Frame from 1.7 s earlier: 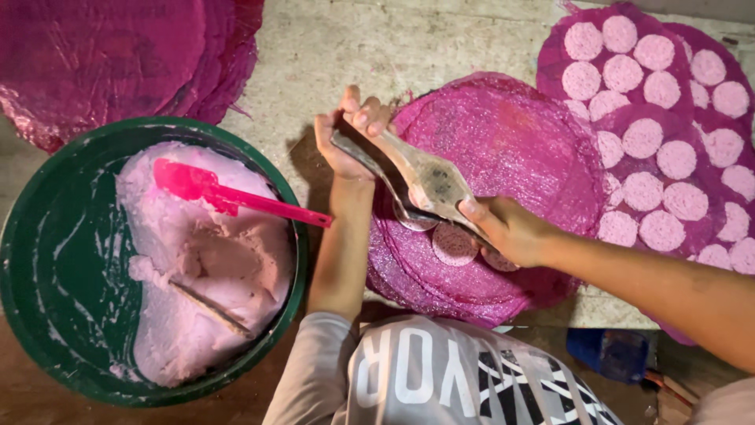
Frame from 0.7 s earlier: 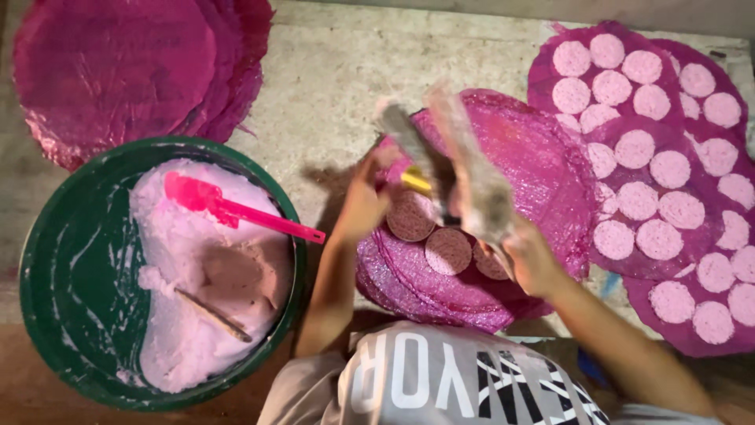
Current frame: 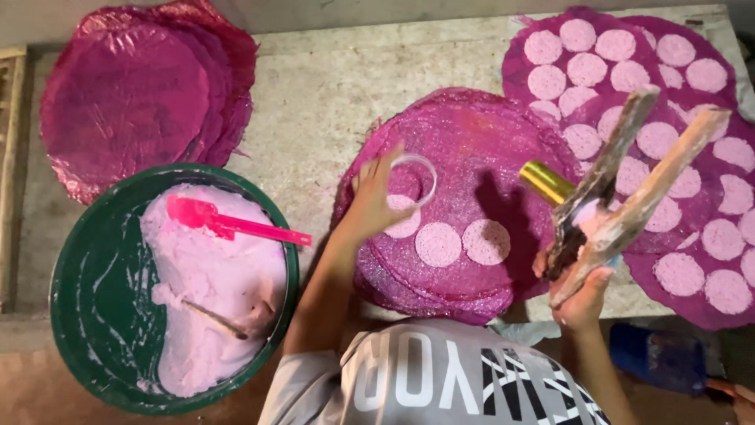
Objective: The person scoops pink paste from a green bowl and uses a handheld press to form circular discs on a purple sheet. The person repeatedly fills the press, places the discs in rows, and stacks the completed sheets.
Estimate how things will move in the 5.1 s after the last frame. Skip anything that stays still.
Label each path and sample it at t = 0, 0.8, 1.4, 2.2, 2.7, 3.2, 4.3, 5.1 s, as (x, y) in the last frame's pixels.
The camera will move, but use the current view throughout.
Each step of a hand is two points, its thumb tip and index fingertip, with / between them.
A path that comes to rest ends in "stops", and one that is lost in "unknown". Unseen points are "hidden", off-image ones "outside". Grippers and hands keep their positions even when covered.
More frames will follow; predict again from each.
wooden hand press with brass nozzle: (596, 222) (607, 226) (579, 230) (412, 194) (423, 183) (431, 186) (463, 174) (624, 230)
white ring mold: (412, 181) (419, 192) (419, 213) (417, 215) (417, 215) (417, 215) (417, 215) (433, 183)
round purple mesh sheet stack: (454, 203) (471, 199) stops
left hand: (405, 210)/(390, 151) (379, 231)/(366, 216) (416, 239)/(419, 231) (308, 153)/(334, 157) (326, 145)/(348, 154) (333, 141)/(354, 152) (386, 205)/(380, 180) (442, 225)/(432, 152)
right hand: (615, 280)/(561, 244) (631, 280)/(562, 252) (604, 284)/(549, 255) (448, 193)/(472, 231) (455, 185)/(479, 206) (462, 186)/(485, 219) (505, 193)/(498, 213) (639, 278)/(583, 274)

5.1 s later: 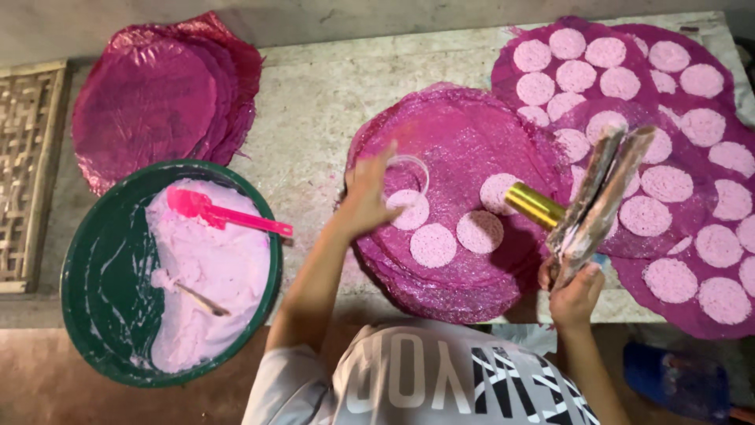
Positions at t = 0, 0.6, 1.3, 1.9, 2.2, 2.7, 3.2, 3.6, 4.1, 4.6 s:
wooden hand press with brass nozzle: (584, 218) (433, 364) (160, 412) (10, 338) outside outside outside outside outside outside
white ring mold: (405, 177) (386, 158) stops
long wooden stick: (201, 299) (201, 299) (201, 299) (153, 282) (134, 277) (85, 290) (120, 302) (100, 289) (48, 278) (36, 263)
left hand: (406, 214)/(393, 145) (421, 364)/(434, 354) (156, 410)/(164, 388) (60, 336)/(27, 328) (9, 335)/outside (25, 334)/(11, 320) outside outside outside (9, 323)/outside
right hand: (595, 266)/(548, 265) (487, 383)/(467, 312) outside/(175, 397) (153, 291)/(157, 278) (110, 279)/(117, 273) (94, 317)/(43, 299) (139, 331)/(108, 313) (110, 312)/(113, 320) (84, 311)/(70, 302) (74, 292)/(82, 302)

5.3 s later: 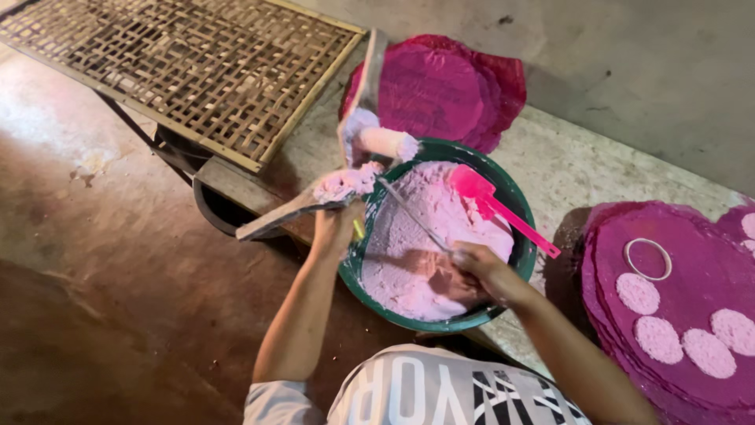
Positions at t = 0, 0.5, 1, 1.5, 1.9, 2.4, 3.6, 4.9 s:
wooden hand press with brass nozzle: (350, 171) (362, 176) (366, 177) (358, 166) (381, 200) (344, 191) (685, 371) outside
long wooden stick: (427, 229) (434, 246) (439, 248) (455, 206) (468, 231) (517, 239) (401, 259) (401, 259)
round purple mesh sheet stack: (677, 301) (677, 301) (677, 301) (677, 301) (677, 301) (677, 301) (677, 301) (708, 297)
left hand: (366, 203)/(365, 190) (375, 195)/(344, 141) (385, 195)/(355, 150) (377, 196)/(373, 179) (392, 207)/(372, 157) (356, 207)/(352, 192) (664, 398)/(685, 389) (614, 312)/(586, 264)
right hand: (455, 255)/(454, 266) (453, 266)/(445, 243) (462, 264)/(450, 240) (468, 245)/(464, 220) (489, 241)/(483, 232) (470, 268)/(485, 230) (734, 408)/outside outside

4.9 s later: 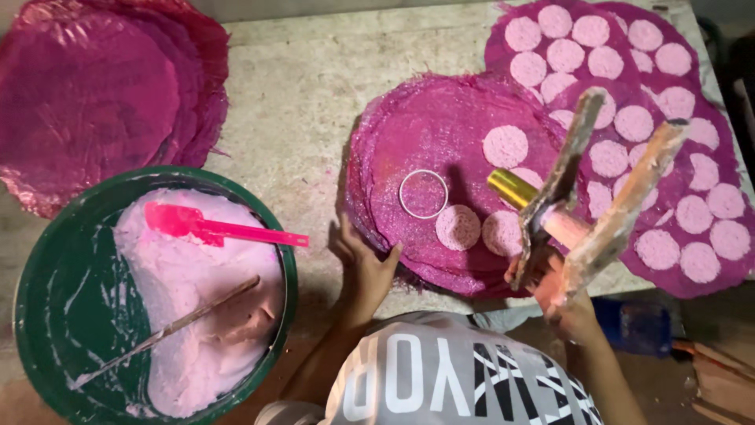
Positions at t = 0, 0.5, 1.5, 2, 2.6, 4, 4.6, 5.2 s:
wooden hand press with brass nozzle: (560, 224) (513, 220) (433, 183) (420, 175) (432, 176) (622, 215) (627, 214) (608, 206)
white ring mold: (423, 194) (417, 201) (413, 208) (413, 208) (413, 208) (481, 176) (487, 180) (494, 181)
left hand: (400, 243)/(353, 211) (412, 209)/(414, 196) (333, 140)/(347, 142) (320, 119)/(339, 127) (334, 122)/(351, 124) (479, 207)/(483, 141) (485, 166)/(484, 140) (501, 161)/(492, 148)
right hand: (553, 310)/(526, 254) (555, 264)/(507, 257) (470, 188)/(499, 233) (455, 189)/(467, 219) (467, 182)/(488, 220) (659, 266)/(590, 240) (661, 263)/(593, 246) (640, 245)/(583, 251)

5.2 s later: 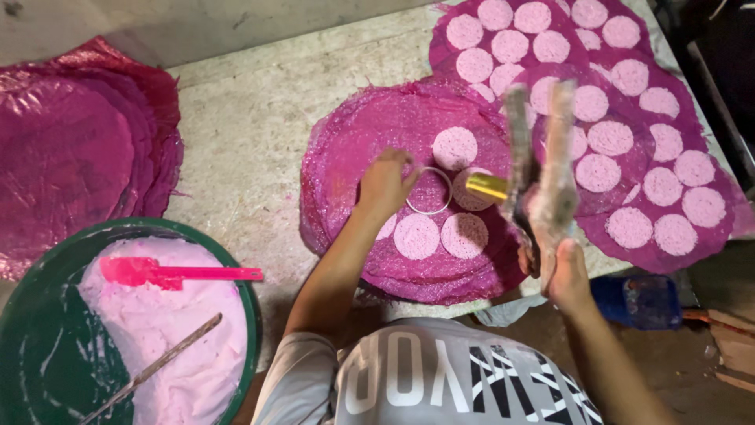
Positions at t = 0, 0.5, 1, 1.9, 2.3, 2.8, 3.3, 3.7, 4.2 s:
wooden hand press with brass nozzle: (537, 201) (438, 164) (439, 167) (426, 156) outside outside outside outside outside
white ring mold: (428, 190) (411, 189) stops
long wooden stick: (153, 367) (153, 367) (153, 367) (153, 367) (153, 367) (153, 367) (153, 367) (104, 297) (137, 304)
left hand: (427, 172)/(417, 159) (345, 118)/(366, 130) (358, 129)/(367, 142) (433, 214)/(436, 169) outside outside outside outside outside
right hand: (569, 238)/(523, 249) (478, 164)/(502, 206) (468, 165)/(497, 190) (490, 204)/(504, 186) outside/(409, 388) outside outside (74, 350)/(72, 340) (107, 340)/(97, 336)

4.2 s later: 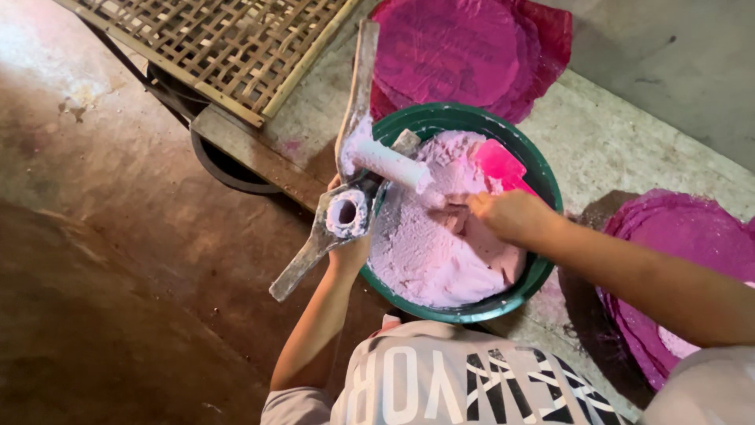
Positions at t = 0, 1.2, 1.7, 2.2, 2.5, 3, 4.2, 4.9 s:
wooden hand press with brass nozzle: (349, 191) (396, 209) (394, 205) (421, 223) (422, 212) (389, 181) (575, 274) outside
long wooden stick: (460, 202) (558, 233) (568, 237) (528, 237) (551, 230) (444, 177) hidden (459, 286)
left hand: (373, 200)/(359, 176) (423, 230)/(417, 201) (422, 222)/(420, 188) (436, 239)/(432, 198) (431, 231)/(430, 176) (395, 185)/(383, 156) (517, 312)/(544, 294) outside
right hand: (487, 213)/(480, 205) (527, 252)/(511, 237) (522, 261)/(529, 236) (490, 258)/(494, 240) (499, 278)/(507, 238) (492, 229)/(474, 187) (725, 287)/(663, 197) outside

